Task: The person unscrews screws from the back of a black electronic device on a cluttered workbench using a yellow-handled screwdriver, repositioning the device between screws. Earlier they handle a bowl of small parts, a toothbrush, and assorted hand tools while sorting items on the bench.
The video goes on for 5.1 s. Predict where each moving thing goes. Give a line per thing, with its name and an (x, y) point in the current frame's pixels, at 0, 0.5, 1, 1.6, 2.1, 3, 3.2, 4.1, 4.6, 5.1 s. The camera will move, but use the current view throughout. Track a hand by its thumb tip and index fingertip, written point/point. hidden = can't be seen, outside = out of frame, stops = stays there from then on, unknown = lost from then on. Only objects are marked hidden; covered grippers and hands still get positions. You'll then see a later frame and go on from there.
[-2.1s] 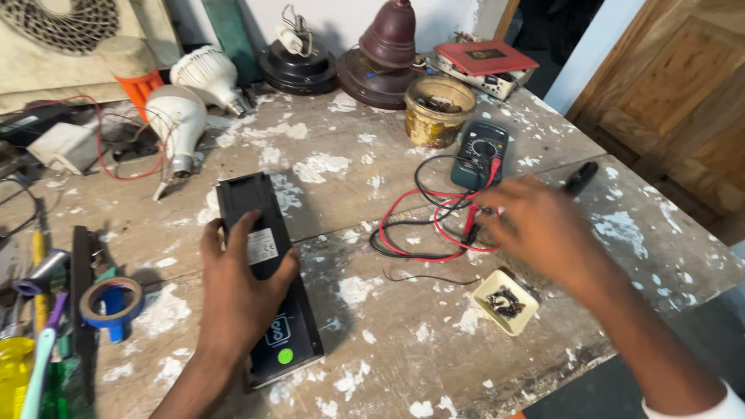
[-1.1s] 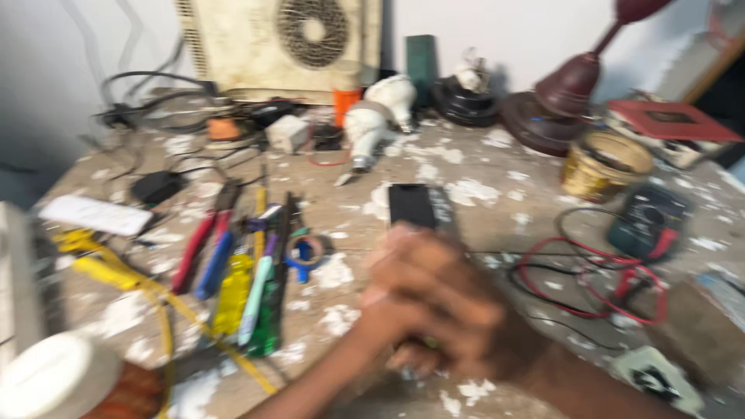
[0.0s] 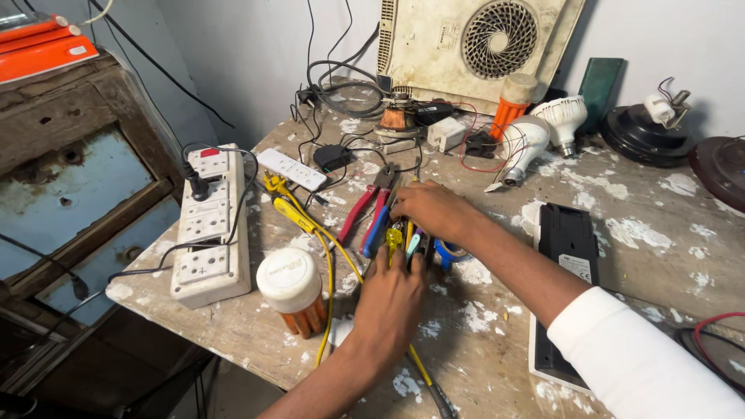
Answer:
yellow-handled screwdriver: (395, 237) (395, 237) (395, 237) (395, 237) (390, 240) (480, 253) (508, 291) (563, 281) (534, 288) (533, 283)
metal screwdriver shaft: hidden hidden hidden hidden hidden (487, 164) (480, 190) (513, 195) (492, 199) (488, 204)
purple and mint toothbrush: (413, 242) (411, 249) (425, 257) (432, 266) (438, 231) stops
left hand: (411, 287)/(412, 261) (404, 302)/(420, 266) (423, 295)/(401, 286) (427, 310)/(394, 297) (370, 299)/(380, 265) (465, 306)/(451, 298) (490, 309)/(469, 281) (530, 236)/(564, 219) (526, 253)/(535, 243) (524, 262)/(526, 247)
right hand: (409, 216)/(392, 217) (417, 214)/(402, 211) (417, 232)/(415, 230) (420, 222)/(407, 221) (403, 228)/(390, 216) (484, 221)/(457, 202) (502, 236)/(465, 248) (573, 264)/(549, 304) (519, 289)/(513, 310) (508, 296)/(501, 303)

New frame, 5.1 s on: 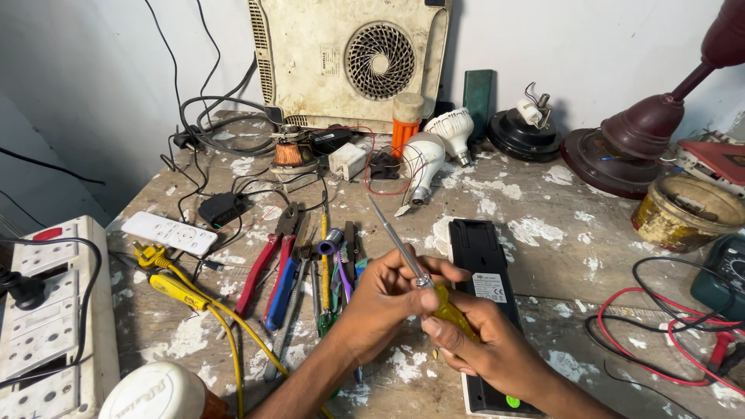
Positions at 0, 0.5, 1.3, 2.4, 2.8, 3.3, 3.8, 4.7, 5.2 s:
yellow-handled screwdriver: (449, 314) (453, 314) (461, 313) (404, 351) (409, 346) (376, 321) (393, 317) stops
metal screwdriver shaft: (393, 236) (397, 236) (403, 216) (338, 241) (327, 260) (287, 257) (281, 268) (320, 266) (321, 280)
metal screwdriver shaft: (314, 291) (314, 291) (314, 291) hidden hidden hidden hidden hidden (387, 261)
left hand: (437, 294)/(437, 276) (438, 291)/(439, 274) (405, 226)/(429, 250) (339, 223)/(359, 213) (330, 249)/(352, 237) (290, 251)/(308, 237) (282, 266)/(299, 246) (329, 274)/(327, 236) (327, 298)/(313, 258)
right hand: (432, 327)/(428, 332) (430, 324)/(432, 330) (462, 300)/(443, 330) (411, 369)/(391, 343) (422, 359)/(391, 336) (357, 338)/(341, 318) (335, 290)/(323, 292) (336, 304)/(326, 301) (380, 267)/(379, 255)

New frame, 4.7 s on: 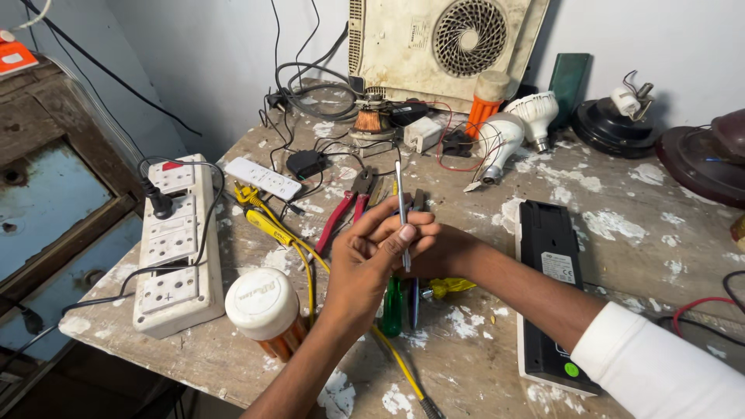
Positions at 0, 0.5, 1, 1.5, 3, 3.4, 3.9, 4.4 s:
yellow-handled screwdriver: (452, 285) (452, 285) (443, 281) (490, 241) (531, 276) (527, 277) (524, 277) (528, 303)
metal screwdriver shaft: (403, 216) (398, 232) (368, 234) hidden (374, 270) stops
metal screwdriver shaft: hidden (462, 226) (444, 274) (520, 240) (694, 189) (665, 198) (623, 208) (625, 216)
left hand: (405, 229)/(404, 197) (397, 253)/(387, 215) (364, 267)/(367, 265) (459, 214)/(479, 207) (558, 289)/(548, 257) (559, 289)/(546, 257) (552, 285)/(541, 256) (543, 273)/(569, 266)
right hand: (397, 265)/(390, 260) (447, 236)/(447, 224) (450, 289)/(440, 263) (491, 254)/(489, 226) (659, 204)/(645, 197) (626, 211)/(617, 203) (575, 230)/(571, 225) (578, 236)/(576, 236)

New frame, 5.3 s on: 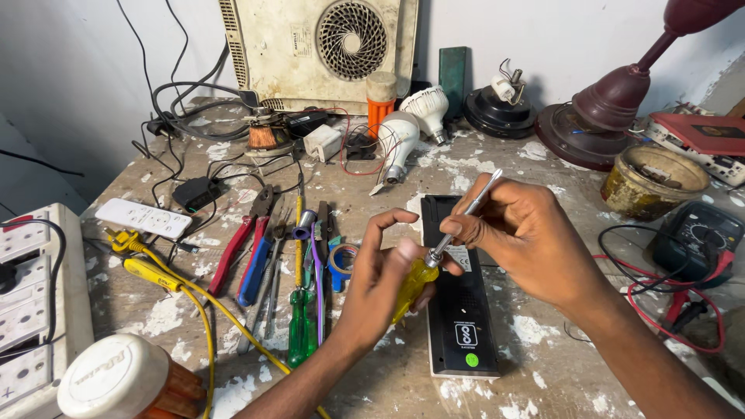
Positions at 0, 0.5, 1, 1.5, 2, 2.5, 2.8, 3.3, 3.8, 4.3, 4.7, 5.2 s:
yellow-handled screwdriver: (413, 287) (416, 278) (413, 278) (413, 278) (412, 271) (402, 282) (404, 247) (427, 259) (450, 231) (448, 246) (443, 233) (439, 246)
metal screwdriver shaft: (468, 212) (466, 212) (464, 212) (463, 212) (455, 214) (419, 224) (358, 148) (372, 159) (361, 182) (360, 185) (367, 173) (370, 173)
left hand: (418, 252)/(414, 221) (436, 262)/(415, 218) (440, 272)/(415, 213) (433, 265)/(412, 211) (435, 269)/(421, 249) (417, 245)/(405, 242) (384, 209)/(394, 211) (405, 212)/(430, 203) (370, 184)/(392, 189) (369, 190)/(395, 194) (403, 210)/(427, 205) (414, 211)/(444, 205)
right hand: (450, 228)/(452, 231) (447, 226)/(450, 229) (445, 226)/(449, 229) (446, 223)/(449, 229) (438, 223)/(446, 233) (443, 221)/(432, 214) (406, 273)/(405, 229) (436, 238)/(420, 281) (449, 234)/(424, 235) (454, 227)/(445, 263) (428, 230)/(413, 226) (447, 239)/(439, 264)

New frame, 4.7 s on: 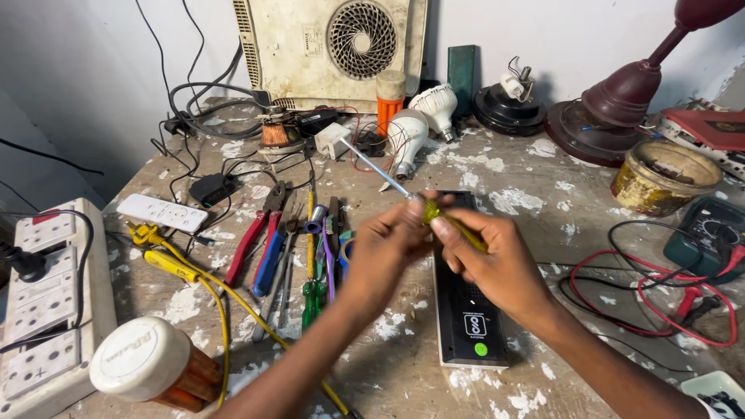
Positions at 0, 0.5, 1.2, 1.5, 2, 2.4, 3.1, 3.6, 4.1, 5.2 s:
black rectangular electronic device: (468, 279) (468, 279) (468, 279) (466, 277) (459, 246) stops
yellow-handled screwdriver: (452, 227) (449, 240) (539, 206) (560, 180) (620, 190) (608, 210) (609, 214) (605, 215) (556, 220) (576, 217)
metal screwdriver shaft: (377, 169) (381, 168) (430, 207) (524, 236) (522, 273) (512, 289) (508, 290) (505, 290) (494, 292) (491, 302)
left hand: (413, 205)/(437, 200) (424, 205)/(453, 200) (466, 225)/(493, 223) (476, 317)/(465, 242) (444, 329)/(452, 240) (448, 329)/(452, 246) (451, 334)/(451, 255) stops
right hand: (437, 224)/(423, 221) (456, 232)/(448, 258) (489, 217)/(476, 197) (566, 161)/(536, 190) (592, 203)/(562, 218) (569, 232)/(550, 238) (560, 240)/(548, 244) (557, 238)/(545, 243) (503, 266)/(503, 255) (515, 252)/(521, 274)

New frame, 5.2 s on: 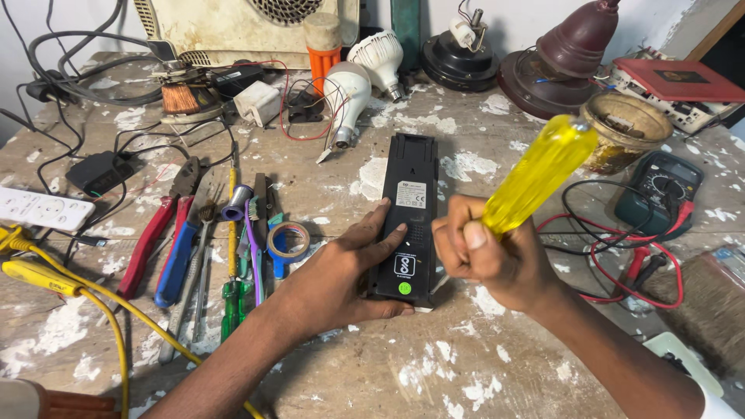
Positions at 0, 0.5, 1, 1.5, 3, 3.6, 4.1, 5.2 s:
black rectangular electronic device: (409, 216) (409, 216) (409, 216) (409, 216) (433, 240) (430, 241) (388, 238) (386, 234)
yellow-handled screwdriver: (532, 183) (495, 201) (425, 266) (424, 270) (471, 196) (490, 182) (528, 192) (519, 220)
metal screwdriver shaft: (441, 285) hidden hidden hidden (465, 288) (444, 301) (471, 292) hidden
left hand: (401, 318)/(402, 230) (398, 316)/(399, 229) (399, 316)/(402, 229) (401, 315)/(402, 229) (412, 351)/(426, 260) (440, 363)/(426, 268) (448, 318)/(419, 269) (434, 316)/(417, 269)
right hand: (466, 228)/(474, 250) (446, 225)/(453, 247) (437, 293)/(445, 275) (439, 295)/(443, 273) (468, 254)/(432, 237) (476, 235)/(436, 225) (532, 228)/(480, 224) (525, 253)/(477, 259)

